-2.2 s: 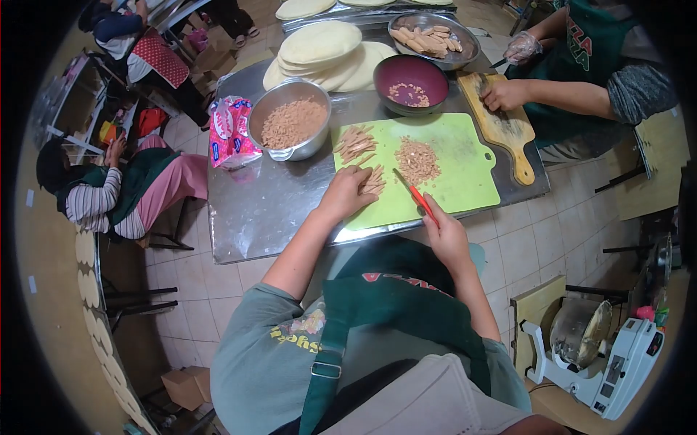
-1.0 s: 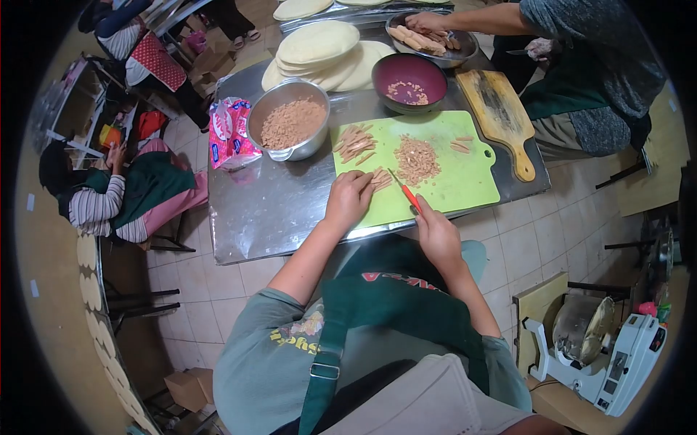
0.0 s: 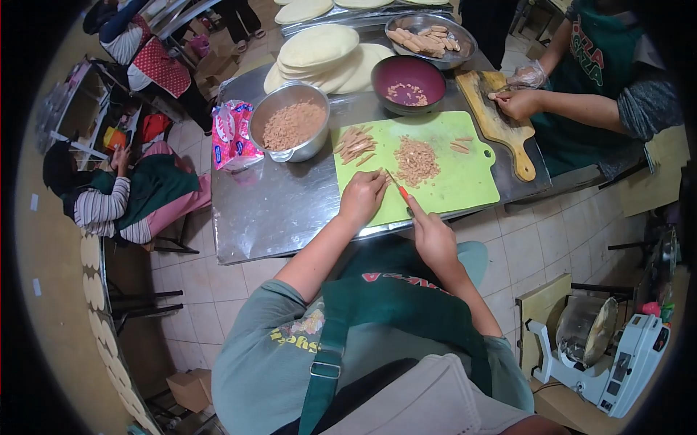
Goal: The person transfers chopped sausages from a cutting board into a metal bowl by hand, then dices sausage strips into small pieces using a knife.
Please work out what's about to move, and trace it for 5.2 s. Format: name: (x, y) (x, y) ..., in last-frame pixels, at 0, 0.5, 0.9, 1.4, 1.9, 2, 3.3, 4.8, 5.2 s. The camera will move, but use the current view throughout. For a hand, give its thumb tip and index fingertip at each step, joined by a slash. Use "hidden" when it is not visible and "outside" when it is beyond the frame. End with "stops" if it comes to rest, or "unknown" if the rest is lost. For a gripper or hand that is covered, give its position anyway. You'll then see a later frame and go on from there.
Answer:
red-handled knife: (403, 191) (401, 195) (408, 195) (408, 206) (395, 187) (398, 192) (393, 192) (392, 196) (399, 203)
left hand: (387, 185)/(385, 177) (385, 185)/(384, 178) (385, 186)/(383, 180) (383, 187)/(381, 181) (381, 187)/(382, 181) (381, 187)/(382, 180) (380, 190)/(380, 182) (378, 190)/(377, 186) (376, 191)/(373, 189)
right hand: (416, 222)/(412, 197) (414, 227)/(408, 202) (422, 228)/(417, 201) (423, 237)/(417, 213) (410, 217)/(403, 195) (415, 223)/(407, 199) (413, 221)/(402, 195) (407, 228)/(400, 203) (416, 236)/(408, 209)

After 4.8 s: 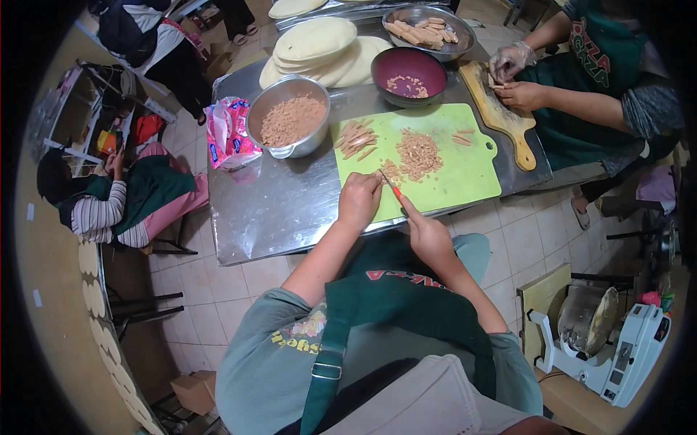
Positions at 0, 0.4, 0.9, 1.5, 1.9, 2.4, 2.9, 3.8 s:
red-handled knife: (395, 190) (404, 197) (396, 193) (389, 187) (404, 206) (386, 188) (401, 202) (399, 209)
right hand: (412, 222)/(404, 197) (421, 230)/(413, 203) (414, 225)/(404, 201) (407, 218)/(399, 191) (421, 238)/(414, 213) (403, 216)/(394, 190) (418, 235)/(411, 209) (419, 243)/(407, 217)

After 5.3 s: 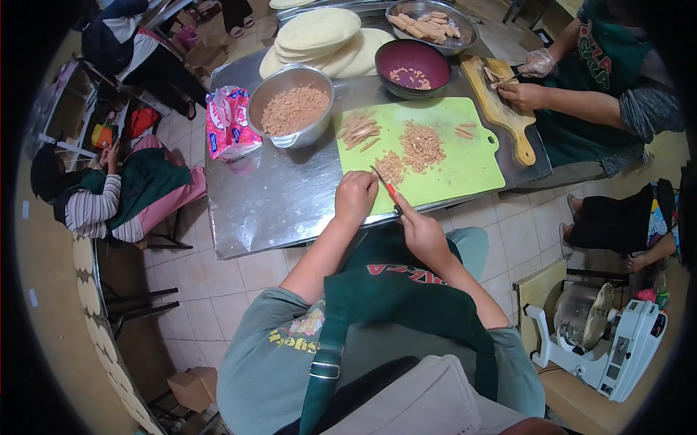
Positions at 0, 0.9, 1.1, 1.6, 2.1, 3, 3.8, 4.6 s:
left hand: (376, 181)/(374, 180) (374, 183)/(371, 183) (375, 183)/(372, 182) (372, 184)/(369, 183) (370, 184)/(367, 184) (370, 186)/(366, 186) (369, 185)/(364, 187) (366, 187)/(362, 190)
right hand: (405, 220)/(398, 194) (416, 227)/(402, 203) (408, 217)/(396, 192) (417, 227)/(408, 202) (416, 231)/(405, 207) (415, 228)/(404, 204) (414, 228)/(403, 203) (407, 228)/(396, 203)

